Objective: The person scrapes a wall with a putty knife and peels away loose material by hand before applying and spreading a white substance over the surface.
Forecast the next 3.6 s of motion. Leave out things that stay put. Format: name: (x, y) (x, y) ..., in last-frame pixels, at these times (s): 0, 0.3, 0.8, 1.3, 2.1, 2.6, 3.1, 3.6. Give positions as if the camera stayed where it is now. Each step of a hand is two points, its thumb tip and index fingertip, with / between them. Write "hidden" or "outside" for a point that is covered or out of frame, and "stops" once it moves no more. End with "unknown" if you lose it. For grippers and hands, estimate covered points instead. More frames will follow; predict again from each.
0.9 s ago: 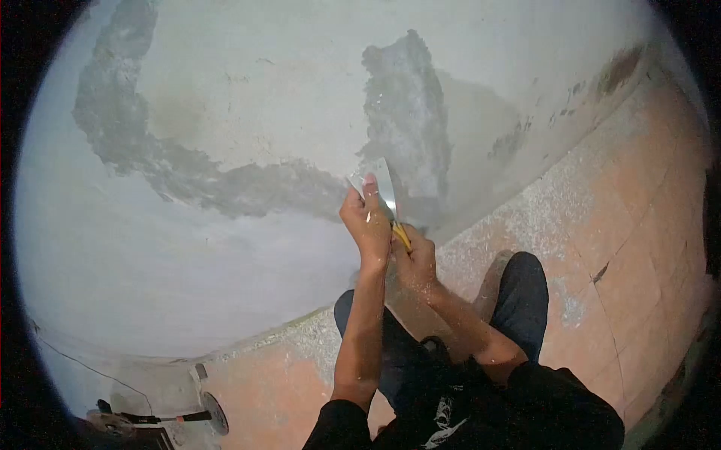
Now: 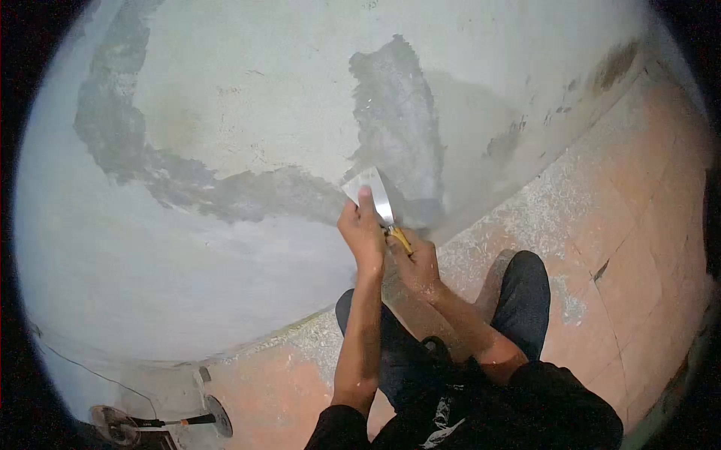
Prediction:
putty knife with yellow handle: (380, 204) (378, 206) (369, 202) (370, 200) (372, 195) (383, 195) (387, 189) (392, 189)
left hand: (364, 188)/(375, 209) (371, 202)/(378, 225) (361, 198)/(371, 224) (363, 188)/(374, 213) (363, 188)/(370, 215) (370, 183)/(388, 197) (378, 176)/(388, 203) (383, 180)/(388, 194)
right hand: (391, 240)/(389, 234) (390, 243)/(385, 248) (382, 242)/(377, 247) (388, 234)/(382, 246) (389, 231)/(385, 243) (396, 230)/(394, 242) (401, 225)/(397, 227) (408, 221)/(405, 233)

